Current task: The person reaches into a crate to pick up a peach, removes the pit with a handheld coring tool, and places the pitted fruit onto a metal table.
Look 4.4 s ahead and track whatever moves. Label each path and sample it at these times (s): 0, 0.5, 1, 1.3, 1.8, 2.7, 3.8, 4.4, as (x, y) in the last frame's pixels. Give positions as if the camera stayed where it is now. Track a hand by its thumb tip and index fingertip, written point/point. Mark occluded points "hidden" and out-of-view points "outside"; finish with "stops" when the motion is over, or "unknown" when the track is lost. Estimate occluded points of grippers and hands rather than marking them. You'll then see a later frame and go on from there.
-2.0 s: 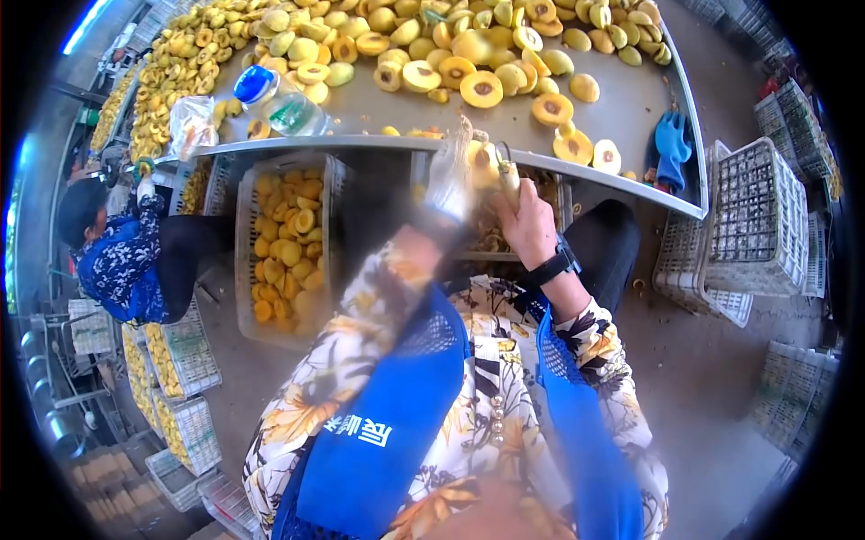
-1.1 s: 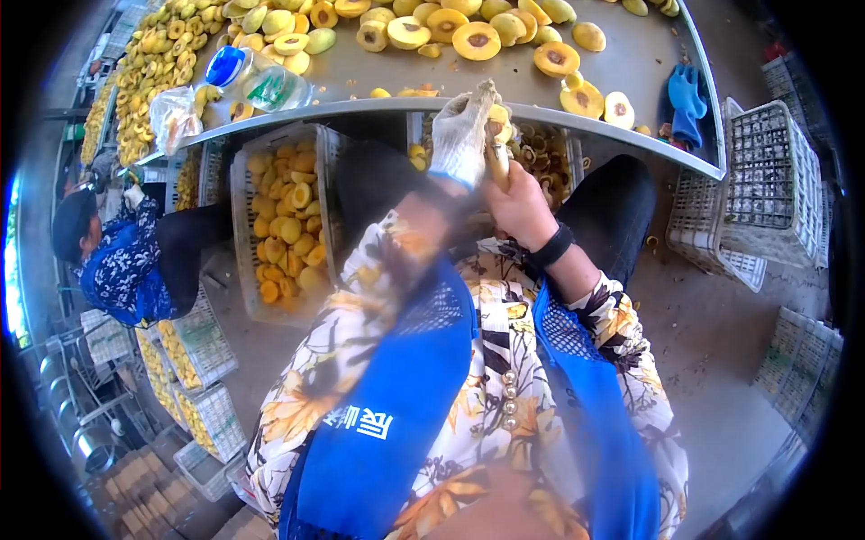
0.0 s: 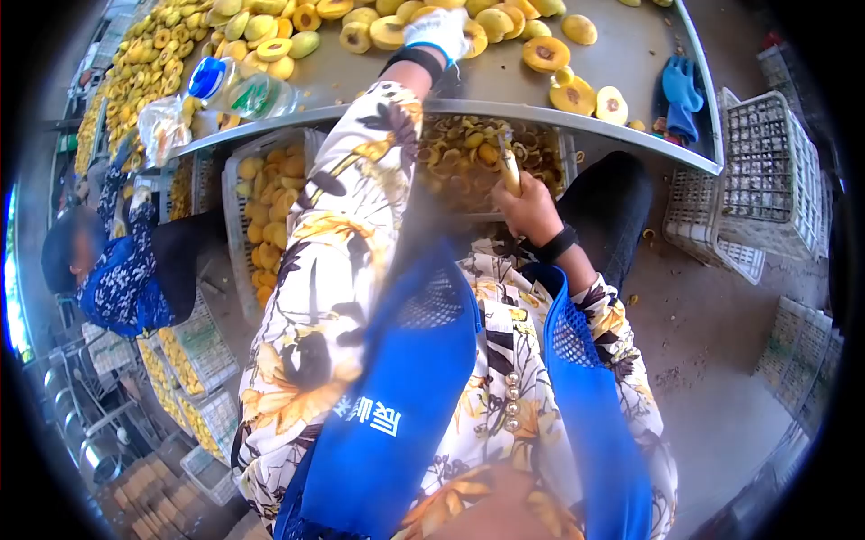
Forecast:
wooden-handled coring tool: (510, 165) (539, 108) (490, 154) (477, 162) (465, 170) (476, 180) (467, 119) (463, 147)
yellow peach half: (472, 38) (497, 95) (471, 129) (468, 137) (461, 138) (310, 178) hidden hidden
yellow peach half: (389, 34) (389, 34) (389, 34) (389, 34) (389, 34) (389, 34) (431, 140) (426, 133)
left hand: (471, 33)/(461, 15) (504, 92)/(490, 72) (448, 106)/(463, 97) (448, 108)/(458, 102) (439, 107)/(450, 107) (305, 146)/(293, 152) (407, 104)/(435, 102) (403, 111)/(421, 108)
right hand: (497, 189)/(504, 191) (503, 125)/(523, 99) (479, 175)/(496, 153) (470, 188)/(488, 178) (455, 191)/(462, 186) (464, 204)/(470, 205) (454, 137)/(460, 110) (452, 171)/(474, 166)

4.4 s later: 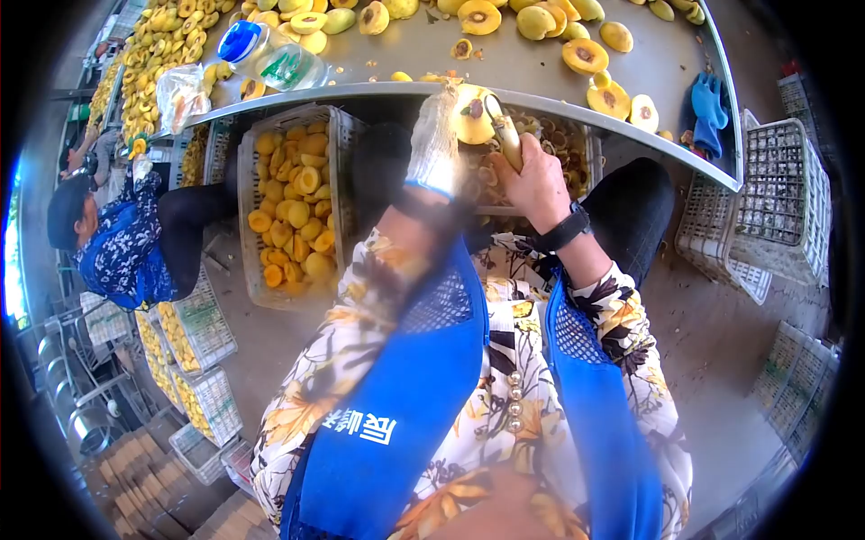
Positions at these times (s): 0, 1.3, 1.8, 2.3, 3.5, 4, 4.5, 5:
wooden-handled coring tool: (506, 135) (496, 136) (503, 134) (492, 163) (489, 173) (485, 177) (475, 170) (471, 171)
yellow peach half: (473, 115) (479, 118) (488, 109) (478, 141) (482, 147) (479, 150) (477, 144) (477, 141)
left hand: (450, 90)/(467, 91) (473, 98)/(483, 94) (477, 99)/(477, 85) (478, 112)/(493, 114) (468, 117)/(476, 116) (481, 122)/(483, 122) (460, 109)/(474, 116) (464, 106)/(475, 114)
right hand: (493, 157)/(514, 155) (490, 179)/(497, 165) (491, 161)/(508, 161) (481, 183)/(498, 177) (483, 193)/(491, 187) (479, 198)/(481, 196) (466, 195)/(466, 188) (463, 196)/(461, 193)

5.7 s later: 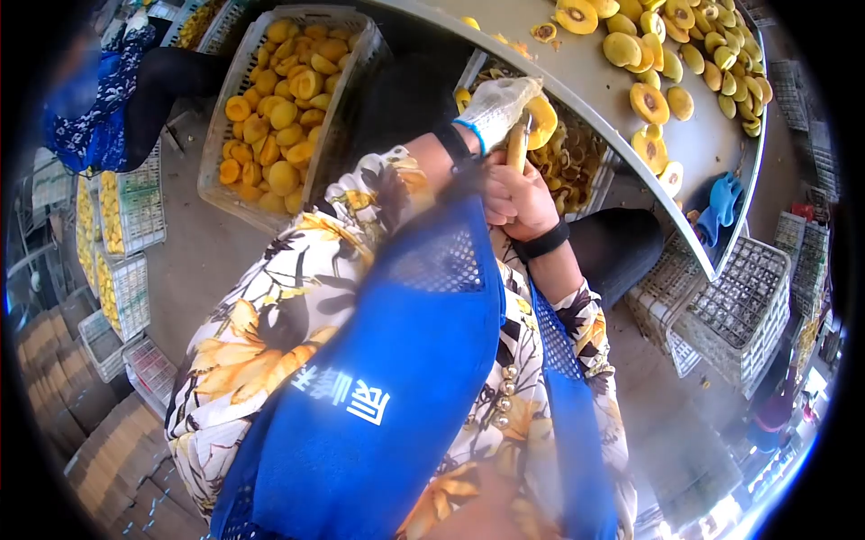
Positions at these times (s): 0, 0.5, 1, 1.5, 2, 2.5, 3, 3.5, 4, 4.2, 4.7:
wooden-handled coring tool: (518, 143) (535, 141) (538, 165) (521, 164) (540, 168) (657, 208) (608, 147) (580, 162) (572, 161) (564, 163) (564, 147)
yellow peach half: (537, 120) (513, 108) (397, 70) hidden hidden hidden hidden hidden hidden hidden hidden
yellow peach half: (649, 104) (649, 104) (649, 104) (649, 104) (649, 104) (661, 123) (595, 126) (593, 128) (588, 134) (579, 136) (539, 84)
left hand: (537, 85)/(540, 97) (523, 95)/(525, 86) (360, 47)/(396, 51) (315, 134)/(314, 122) (650, 67)/(646, 52) (673, 129)/(681, 110) (608, 110)/(606, 95) (603, 91)/(609, 107) (601, 109)/(599, 106) (592, 103)/(589, 111) (545, 45)/(555, 70)
right hand: (493, 169)/(496, 163) (504, 162)/(506, 155) (521, 173)/(525, 182) (506, 176)/(514, 183) (530, 180)/(537, 184) (641, 200)/(650, 194) (593, 141)/(614, 140) (566, 173)/(580, 175) (550, 174)/(551, 172) (542, 177)/(543, 175) (545, 176)/(542, 166)

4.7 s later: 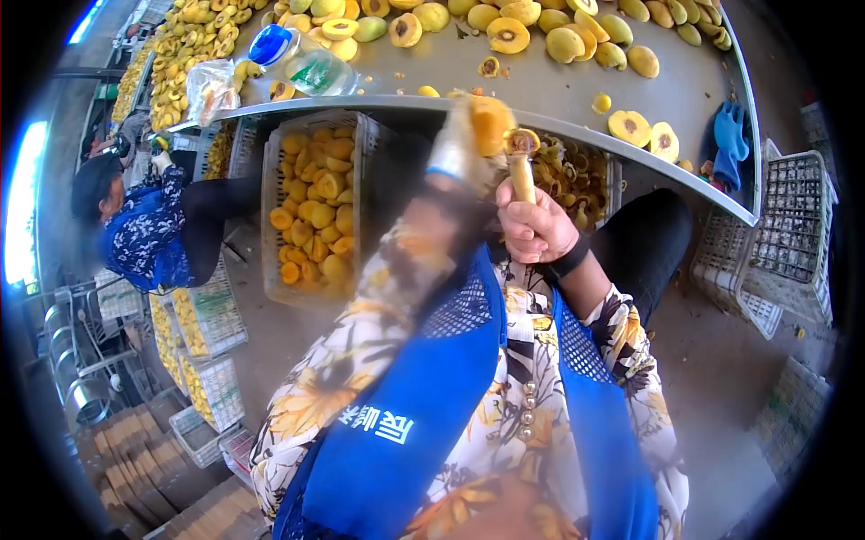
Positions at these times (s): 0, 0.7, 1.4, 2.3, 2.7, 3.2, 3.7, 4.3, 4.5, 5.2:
wooden-handled coring tool: (520, 173) (565, 185) (564, 129) (528, 194) (512, 211) (518, 199) (538, 183) (572, 206) (604, 211) (569, 176)
yellow peach half: (507, 35) (531, 30) (533, 122) (532, 160) (518, 165) (531, 163) (438, 130) hidden hidden hidden
yellow peach half: (629, 128) (629, 128) (629, 128) (629, 128) (629, 128) (629, 128) (629, 128) (643, 134) (644, 130) (542, 149)
left hand: (466, 92)/(492, 105) (544, 42)/(527, 20) (524, 112)/(540, 104) (515, 135)/(527, 128) (485, 145)/(505, 148) (519, 126)/(528, 137) (422, 103)/(454, 113) (649, 141)/(649, 117) (651, 132)/(649, 110) (527, 116)/(538, 115)
right hand: (514, 206)/(508, 198) (551, 201)/(560, 198) (542, 133)/(544, 134) (518, 215)/(538, 209) (499, 230)/(515, 221) (506, 224)/(508, 217) (524, 215)/(522, 209) (564, 221)/(575, 221) (591, 217)/(601, 217) (550, 185)/(570, 185)

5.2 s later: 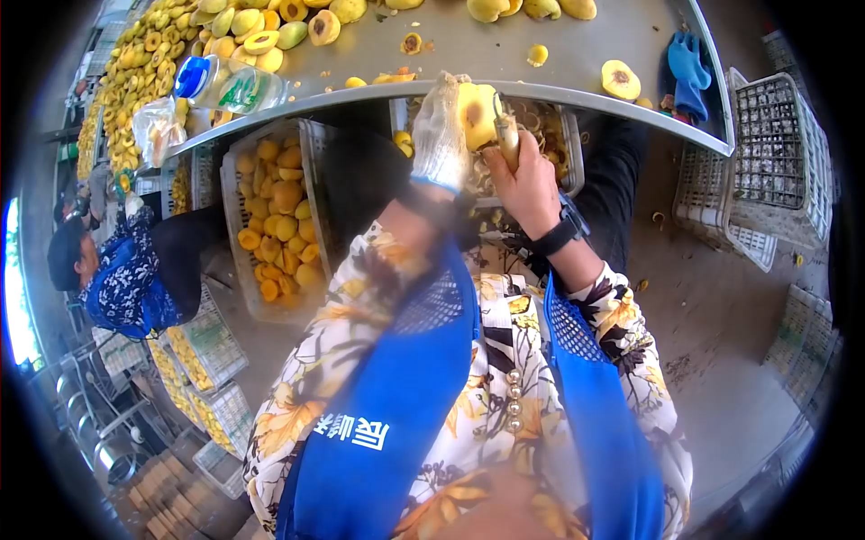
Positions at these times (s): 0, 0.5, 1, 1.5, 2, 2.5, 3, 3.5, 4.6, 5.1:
wooden-handled coring tool: (507, 136) (487, 158) (482, 163) (497, 135) (499, 164) (622, 177) (526, 120) (504, 145) (504, 152) (490, 167)
yellow peach half: (476, 115) (483, 129) (488, 127) (436, 110) hidden hidden hidden hidden hidden hidden
pale yellow peach half: (620, 80) (620, 80) (620, 80) (620, 80) (620, 80) (620, 77) (489, 107) (495, 112) (293, 142) hidden
yellow peach half: (324, 27) (324, 27) (324, 27) (324, 27) (324, 27) (324, 27) (324, 27) (324, 27) (324, 27) (376, 50)
left hand: (445, 84)/(461, 80) (473, 90)/(486, 105) (470, 100)/(472, 98) (409, 88)/(421, 86) (470, 41)/(448, 25) (632, 79)/(630, 56) (474, 74)/(484, 70) (480, 75)/(500, 80) (267, 120)/(275, 123) (345, 22)/(333, 6)
right hand: (487, 151)/(510, 146) (479, 176)/(497, 169) (468, 183)/(469, 180) (491, 158)/(477, 157) (494, 178)/(508, 174) (603, 182)/(620, 172) (508, 133)/(524, 128) (493, 164)/(512, 159) (491, 174)/(493, 176) (483, 188)/(491, 173)

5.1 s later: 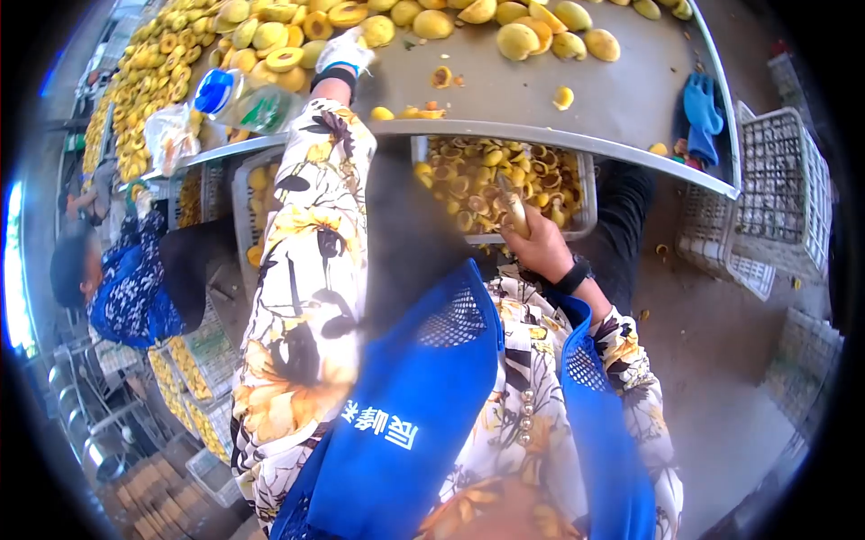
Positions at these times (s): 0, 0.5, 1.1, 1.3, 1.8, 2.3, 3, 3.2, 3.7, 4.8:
wooden-handled coring tool: (514, 211) (543, 149) (511, 184) (507, 195) (510, 189) (499, 199) (489, 209) (491, 204) (481, 195) (537, 188)
yellow peach half: (407, 85) (505, 159) (493, 162) (496, 165) (505, 159) (497, 171) (501, 178) (502, 172) (488, 166) (463, 167)
left hand: (373, 48)/(360, 29) (514, 180)/(505, 121) (467, 141)/(478, 137) (475, 145)/(482, 138) (485, 144)/(485, 134) (485, 140)/(497, 135) (491, 147)/(501, 153) (494, 140)/(500, 142) (460, 130)/(480, 138) (433, 145)/(462, 146)
right hand: (506, 231)/(513, 216) (518, 155)/(514, 156) (502, 206)/(522, 202) (497, 216)/(516, 212) (500, 210)/(515, 205) (491, 219)/(498, 209) (472, 238)/(472, 234) (485, 231)/(479, 224) (481, 223)/(474, 220) (532, 214)/(519, 204)

